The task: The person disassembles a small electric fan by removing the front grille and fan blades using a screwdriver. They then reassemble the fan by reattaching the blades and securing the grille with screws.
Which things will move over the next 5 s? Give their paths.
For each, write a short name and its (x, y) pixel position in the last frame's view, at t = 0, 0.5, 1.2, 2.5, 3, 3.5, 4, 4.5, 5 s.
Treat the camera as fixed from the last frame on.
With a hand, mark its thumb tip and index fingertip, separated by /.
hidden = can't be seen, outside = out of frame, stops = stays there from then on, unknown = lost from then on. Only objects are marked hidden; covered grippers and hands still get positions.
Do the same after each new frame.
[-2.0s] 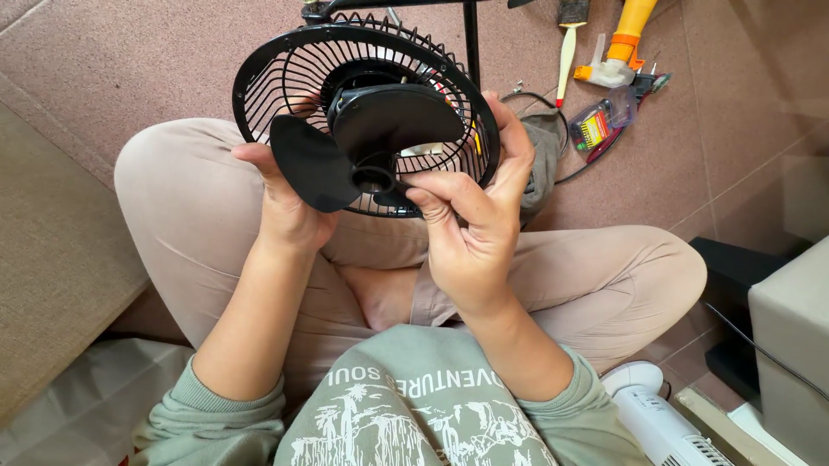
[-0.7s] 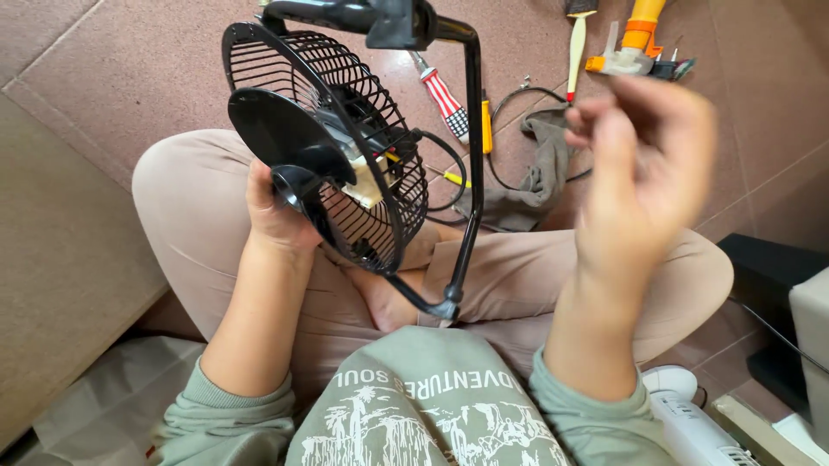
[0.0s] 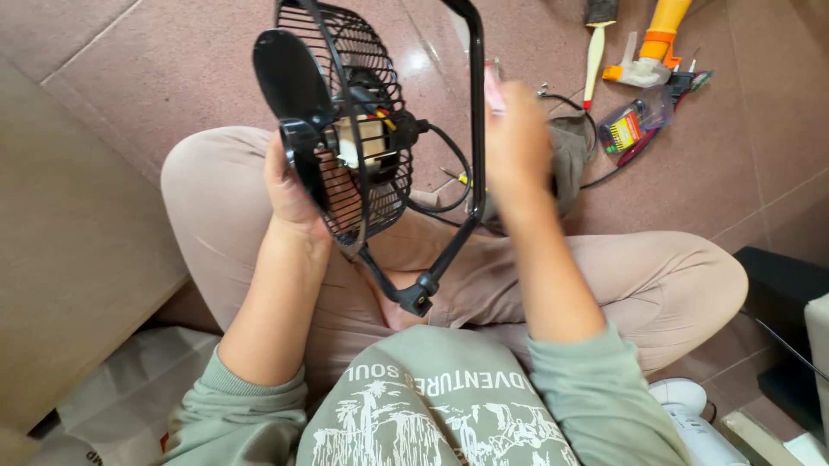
black fan body with wire cage and stand: (356, 127) (383, 126) (377, 132) (383, 139) (376, 138) (377, 139) (376, 139) (368, 124) (372, 126)
black three-blade fan propeller: (301, 135) (325, 136) (322, 141) (330, 150) (323, 148) (323, 148) (322, 149) (311, 136) (318, 138)
red and white striped screwdriver: (492, 88) (495, 361) (448, 377) (459, 395) (463, 402) (470, 405) (483, 419) (501, 424) outside
left hand: (278, 126)/(328, 116) (295, 118)/(348, 99) (289, 123)/(342, 100) (293, 120)/(346, 97) (289, 119)/(344, 98) (291, 120)/(342, 99) (289, 126)/(345, 100) (277, 117)/(342, 95) (280, 121)/(341, 90)
right hand: (488, 99)/(498, 102) (515, 379)/(539, 344) (455, 379)/(468, 337) (461, 374)/(473, 337) (467, 379)/(477, 344) (470, 379)/(481, 344) (495, 389)/(491, 333) (489, 372)/(506, 330) (511, 368)/(524, 364)

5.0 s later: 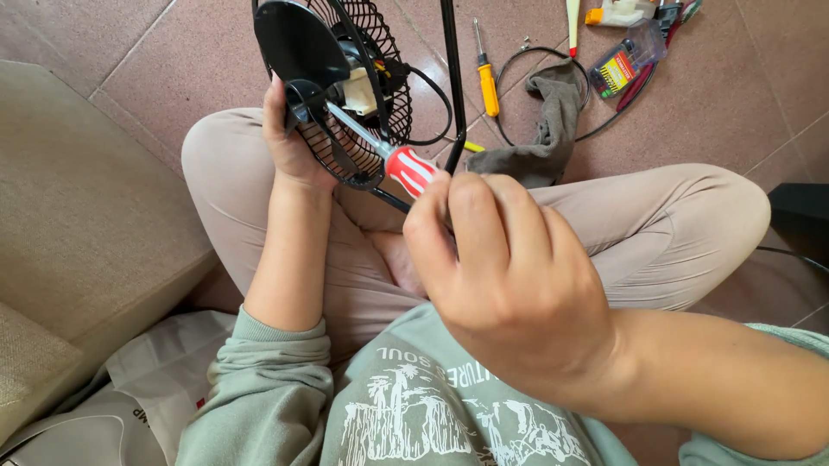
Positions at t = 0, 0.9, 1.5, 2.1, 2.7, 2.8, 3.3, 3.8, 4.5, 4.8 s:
black fan body with wire cage and stand: (350, 78) (338, 71) (332, 59) (323, 65) (320, 58) (324, 63) (317, 62) (313, 57) (320, 66) (319, 59)
black three-blade fan propeller: (304, 93) (291, 86) (285, 76) (285, 84) (281, 79) (284, 82) (278, 80) (273, 76) (280, 84) (276, 77)
red and white striped screwdriver: (402, 163) (395, 165) (401, 154) (413, 168) (437, 140) (434, 141) (425, 153) (432, 161) (441, 163) (445, 162)
left hand: (268, 76)/(319, 49) (260, 75)/(314, 48) (254, 67)/(306, 42) (250, 73)/(300, 39) (248, 75)/(293, 41) (249, 74)/(294, 40) stops
right hand: (443, 193)/(446, 176) (424, 233)/(442, 182) (444, 213)/(449, 174) (470, 210)/(475, 178) (481, 175)/(501, 133) (466, 180)/(498, 140) (448, 212)/(486, 164) (446, 227)/(484, 161) (490, 200)/(505, 164) (476, 211)/(497, 168)

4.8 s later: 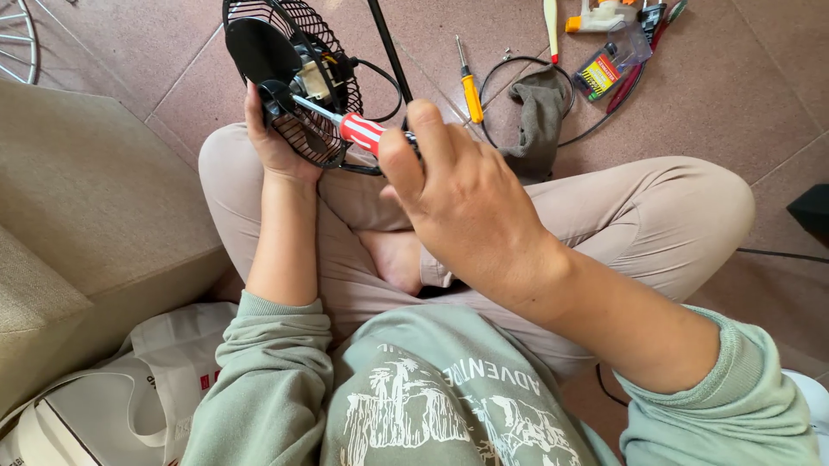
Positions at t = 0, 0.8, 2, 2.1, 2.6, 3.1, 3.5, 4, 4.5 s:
black fan body with wire cage and stand: (308, 78) (317, 85) (312, 79) (312, 82) (316, 82) (326, 85) (262, 38) (312, 44) (308, 34)
black three-blade fan propeller: (273, 93) (282, 100) (277, 99) (277, 101) (282, 102) (299, 104) (256, 60) (326, 60) (324, 46)
red and white striped screwdriver: (354, 128) (358, 135) (346, 146) (342, 146) (345, 143) (335, 125) outside (233, 23) (233, 23)
left hand: (246, 88)/(288, 60) (250, 88)/(291, 61) (239, 87)/(285, 54) (239, 89)/(284, 57) (238, 87)/(287, 56) (242, 87)/(290, 56) (190, 82)/(245, 58) (224, 94)/(274, 64) (230, 90)/(279, 56)
right hand: (393, 175)/(396, 131) (368, 177)/(406, 126) (372, 209)/(403, 168) (384, 200)/(395, 166) (381, 205)/(409, 167) (419, 153)/(448, 148) (471, 76)/(492, 69) (430, 60)/(437, 34) (367, 88)/(354, 43)

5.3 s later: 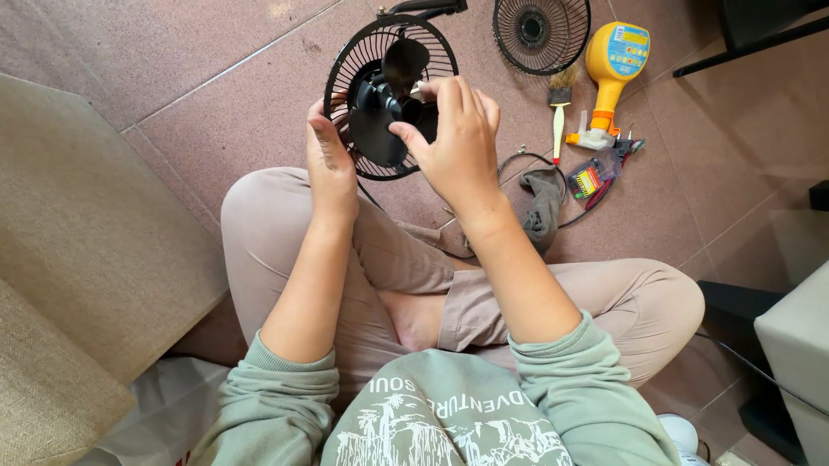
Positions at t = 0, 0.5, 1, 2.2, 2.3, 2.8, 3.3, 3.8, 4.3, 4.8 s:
black fan body with wire cage and stand: (390, 95) (394, 105) (384, 97) (381, 103) (381, 104) (381, 107) (382, 106) (381, 107) (384, 108) (407, 130)
black three-blade fan propeller: (398, 107) (401, 120) (453, 113) (482, 190) (483, 193) (501, 196) (504, 192) (501, 208) (441, 134) (450, 197)
left hand: (313, 122)/(344, 95) (310, 124)/(352, 102) (292, 122)/(345, 103) (292, 129)/(340, 106) (290, 130)/(339, 107) (289, 132)/(339, 108) (290, 131)/(341, 107) (291, 129)/(340, 108) (298, 131)/(343, 109) (294, 172)/(341, 126)
right hand: (391, 127)/(420, 86) (394, 136)/(419, 114) (451, 129)/(460, 101) (496, 203)/(479, 169) (498, 204)/(478, 171) (511, 183)/(477, 177) (512, 173)/(476, 185) (510, 197)/(467, 200) (436, 155)/(458, 124) (434, 216)/(469, 172)

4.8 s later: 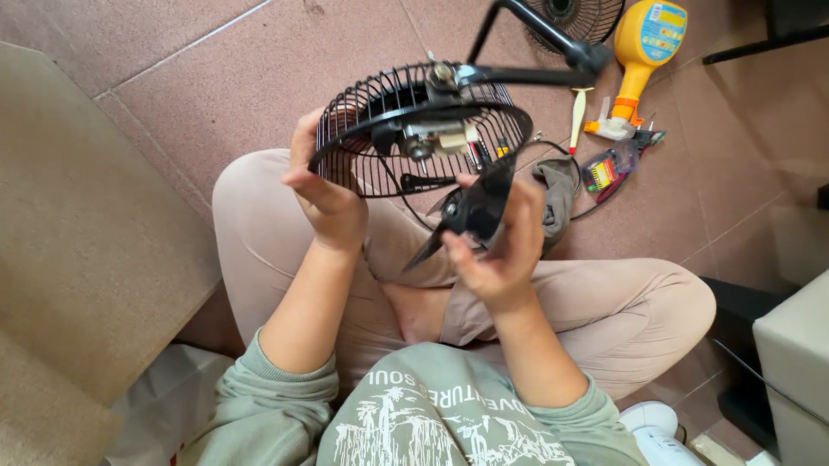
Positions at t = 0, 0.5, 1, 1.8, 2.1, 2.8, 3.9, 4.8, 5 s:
black fan body with wire cage and stand: (421, 127) (428, 131) (431, 134) (428, 141) (435, 146) (430, 130) (475, 132) (355, 104) (389, 113)
black three-blade fan propeller: (466, 211) (451, 215) (454, 194) (461, 199) (464, 197) (440, 175) (447, 169) (314, 126) (351, 129)
red and white striped screwdriver: (469, 129) (469, 129) (469, 129) (469, 129) (469, 129) (469, 129) (469, 129) (469, 129) (452, 123)
left hand: (288, 179)/(341, 113) (300, 185)/(349, 123) (329, 202)/(363, 126) (350, 217)/(370, 134) (365, 233)/(374, 140) (352, 194)/(370, 125) (426, 229)/(367, 81) (305, 137)/(332, 94) (333, 139)/(343, 84)
right hand: (446, 231)/(489, 183) (433, 235)/(472, 181) (428, 208)/(466, 181) (447, 214)/(483, 171) (447, 215)/(484, 172) (424, 187)/(460, 172) (489, 200)/(506, 174) (471, 155)/(484, 133) (444, 145)/(457, 136)

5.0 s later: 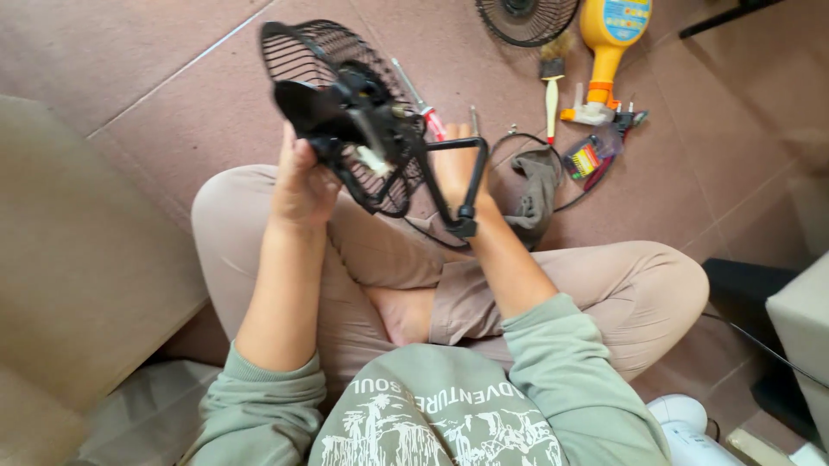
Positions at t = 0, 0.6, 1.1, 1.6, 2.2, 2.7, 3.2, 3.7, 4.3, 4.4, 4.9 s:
black fan body with wire cage and stand: (356, 116) (343, 89) (344, 100) (346, 101) (343, 101) (337, 97) (337, 101) (297, 98) (288, 108) (280, 104) (266, 113)
black three-blade fan propeller: (321, 136) (295, 102) (306, 120) (306, 119) (303, 120) (298, 122) (295, 128) (268, 132) (264, 151) (259, 148) (251, 159)
red and white striped screwdriver: (430, 120) (473, 282) (433, 251) (429, 250) (423, 247) (428, 246) (424, 227) (418, 236) (430, 246) (419, 248) (427, 251)
left hand: (299, 147)/(313, 94) (277, 117)/(320, 96) (283, 131)/(313, 93) (283, 131)/(309, 89) (281, 138)/(302, 81) (274, 143)/(285, 72) (280, 152)/(287, 81) (263, 158)/(281, 91) (254, 156)/(282, 100) (251, 158)/(280, 101) (241, 167)/(281, 112)
right hand: (430, 144)/(442, 133) (499, 326)/(512, 289) (466, 304)/(457, 255) (458, 302)/(453, 253) (460, 302)/(449, 252) (475, 277)/(477, 248) (441, 274)/(480, 248) (452, 278)/(477, 257) (474, 290)/(476, 260) (453, 292)/(463, 260) (462, 301)/(471, 270)

